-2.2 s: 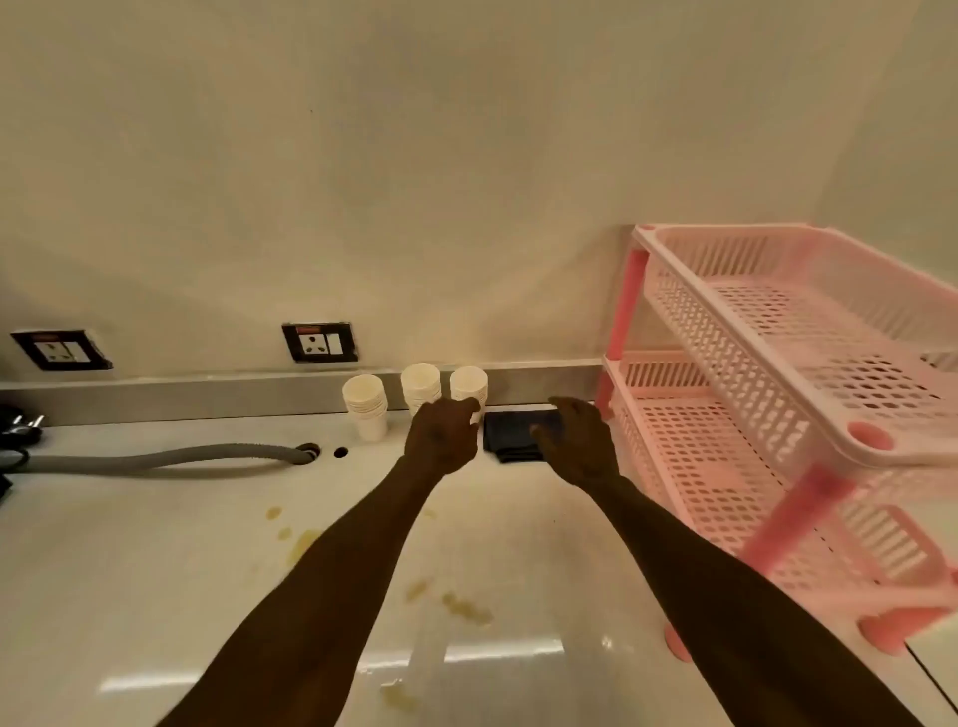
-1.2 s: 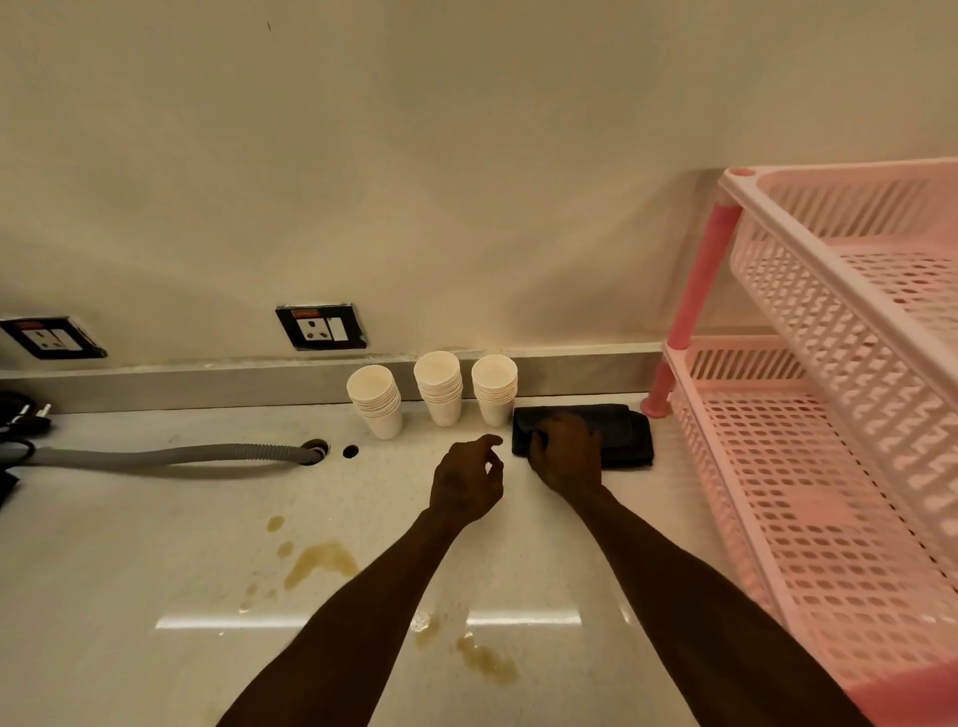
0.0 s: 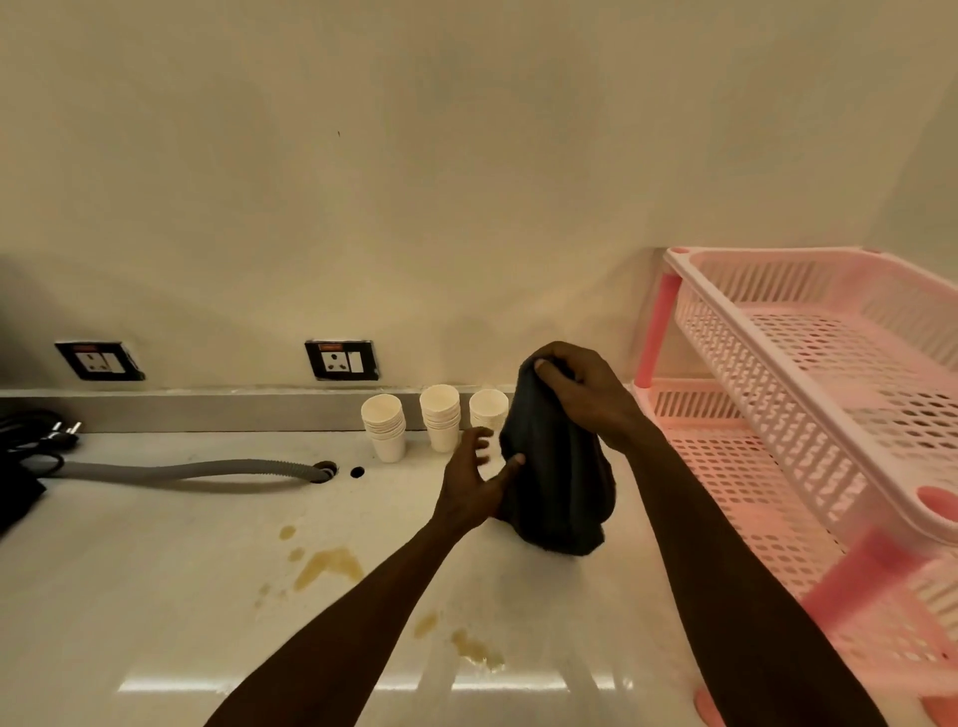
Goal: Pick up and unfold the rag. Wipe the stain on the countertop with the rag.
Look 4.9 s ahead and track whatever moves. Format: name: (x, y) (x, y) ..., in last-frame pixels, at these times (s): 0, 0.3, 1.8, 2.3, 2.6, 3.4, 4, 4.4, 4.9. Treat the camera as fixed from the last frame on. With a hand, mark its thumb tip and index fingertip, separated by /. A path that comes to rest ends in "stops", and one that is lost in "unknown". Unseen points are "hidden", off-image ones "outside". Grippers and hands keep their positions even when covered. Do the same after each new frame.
dark gray rag: (557, 462) (562, 449) (539, 493) (532, 488) (505, 463) (495, 553) (491, 558) (498, 554) (493, 542)
left hand: (523, 458)/(494, 433) (536, 518)/(515, 490) (509, 425)/(522, 398) (489, 474)/(489, 436) (458, 452)/(462, 436) (420, 589)/(437, 574) (413, 559)/(416, 549) (435, 551)/(428, 550) (386, 562)/(386, 550)
right hand: (540, 360)/(527, 364) (560, 309)/(545, 312) (515, 419)/(517, 399) (535, 404)/(515, 397) (569, 412)/(553, 400) (520, 563)/(522, 565) (464, 493)/(473, 480) (466, 471)/(473, 472) (423, 568)/(461, 514)

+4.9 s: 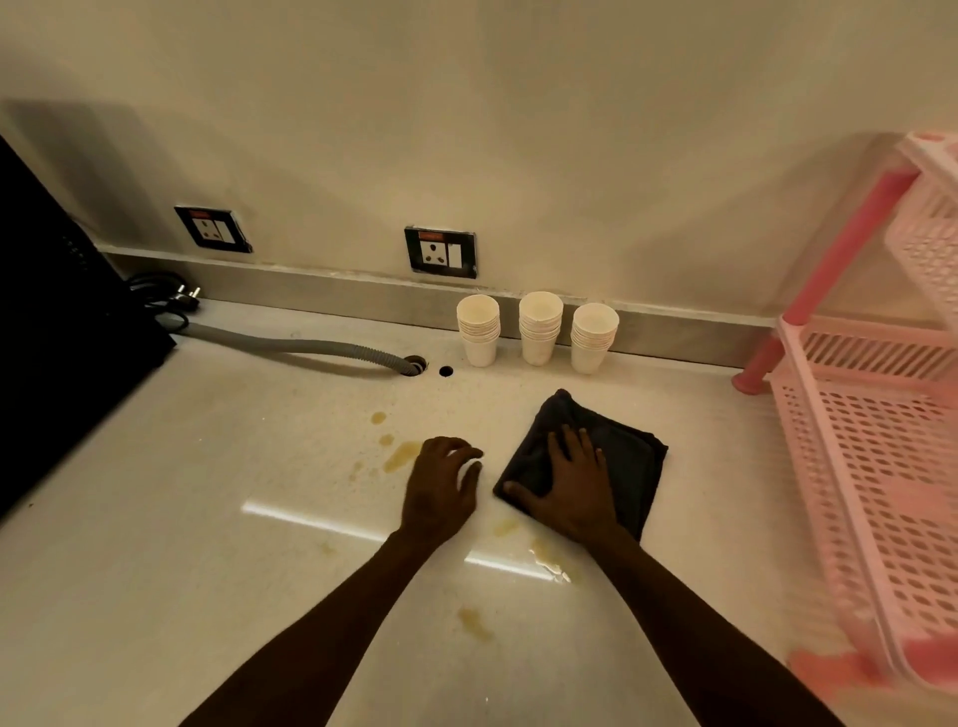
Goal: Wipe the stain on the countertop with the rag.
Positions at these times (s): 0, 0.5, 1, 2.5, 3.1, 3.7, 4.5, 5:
dark gray rag: (584, 466) (591, 475) (560, 532) (475, 621) (323, 581) (505, 519) (406, 426) (407, 498)
left hand: (473, 465)/(474, 454) (327, 505)/(324, 491) (320, 510)/(313, 481) (277, 524)/(263, 480) (271, 513)/(266, 475) (309, 473)/(299, 433) (311, 469)/(298, 434) (301, 471)/(298, 434)
right hand: (509, 478)/(550, 432) (518, 481)/(544, 443) (510, 553)/(506, 515) (410, 606)/(490, 571) (260, 600)/(301, 537) (468, 508)/(506, 478) (372, 427)/(389, 398) (375, 526)/(391, 468)

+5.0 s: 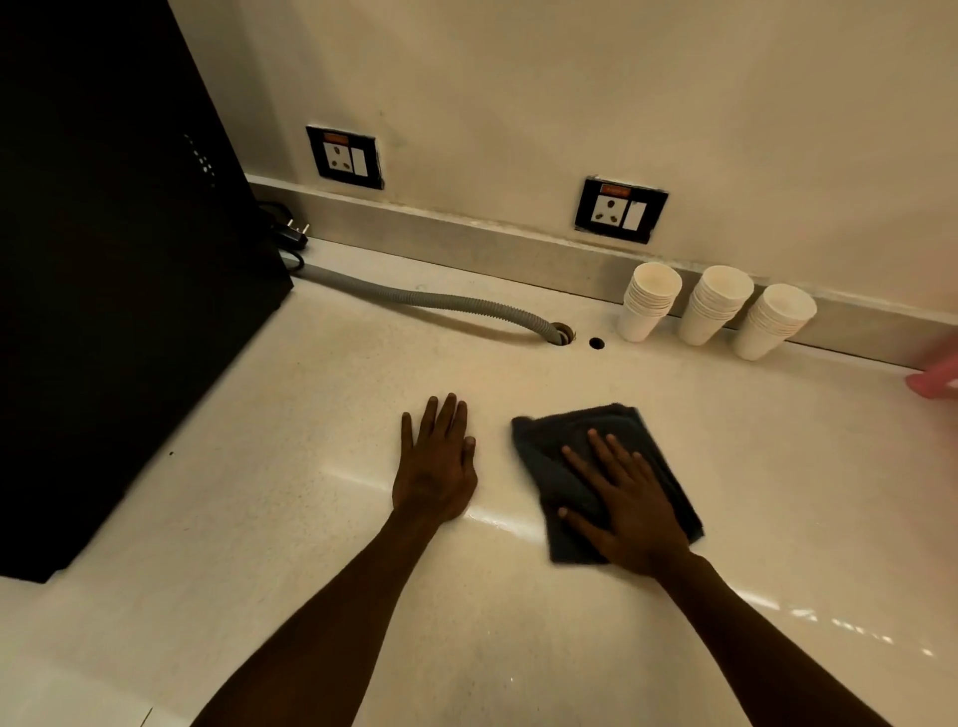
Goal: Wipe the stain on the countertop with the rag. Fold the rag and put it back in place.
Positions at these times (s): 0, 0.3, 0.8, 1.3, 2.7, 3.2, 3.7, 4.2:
dark gray rag: (602, 480) (583, 445) (494, 595) (572, 617) (616, 719) (671, 660) (823, 615) (907, 609)
left hand: (470, 438)/(459, 398) (469, 438)/(461, 399) (466, 441)/(462, 402) (482, 472)/(468, 423) (539, 497)/(554, 484) (631, 589)/(627, 530) (809, 610)/(814, 509) outside/(947, 574)
right hand: (567, 506)/(575, 445) (535, 454)/(554, 404) (452, 634)/(441, 582) (551, 652)/(531, 591) (680, 680)/(625, 650) (841, 640)/(707, 614) (849, 597)/(809, 566) (934, 601)/(887, 537)

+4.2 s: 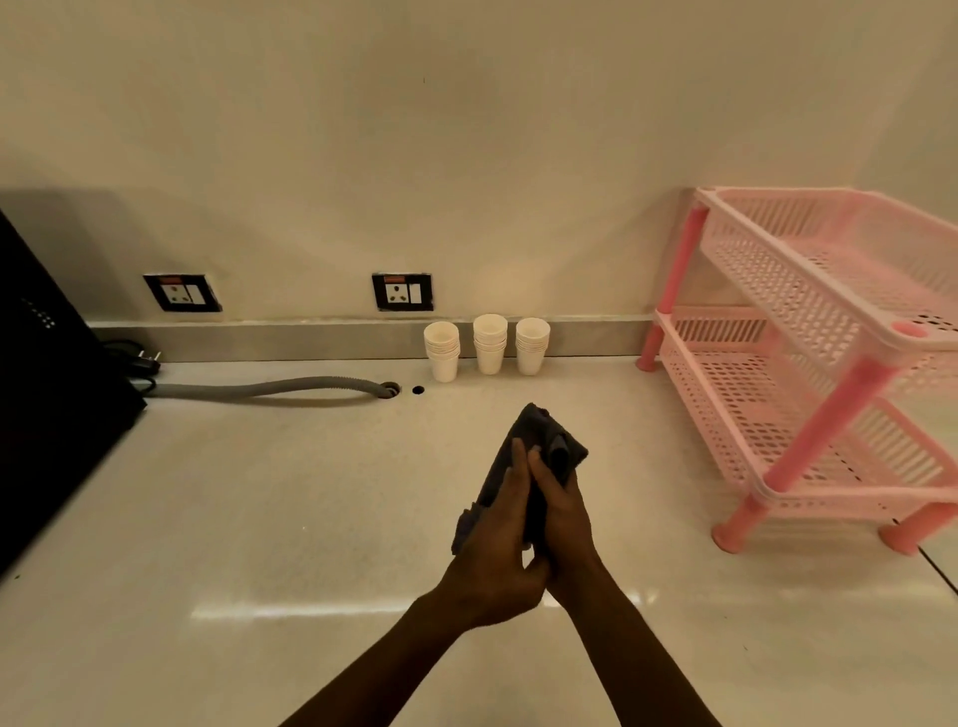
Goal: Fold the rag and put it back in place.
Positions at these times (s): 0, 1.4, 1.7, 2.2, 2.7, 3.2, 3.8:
dark gray rag: (524, 472) (564, 465) (553, 473) (557, 479) (580, 448) (598, 372) (589, 370)
left hand: (554, 550)/(524, 442) (500, 499)/(501, 474) (474, 485)/(478, 483) (506, 471)/(496, 454) (538, 430)/(528, 410) (565, 368)/(571, 360) (589, 396)/(584, 370)
right hand: (520, 458)/(527, 441) (606, 439)/(578, 444) (593, 462)/(589, 451) (593, 496)/(606, 460) (630, 427)/(639, 415) (633, 365)/(627, 353) (609, 376)/(612, 363)

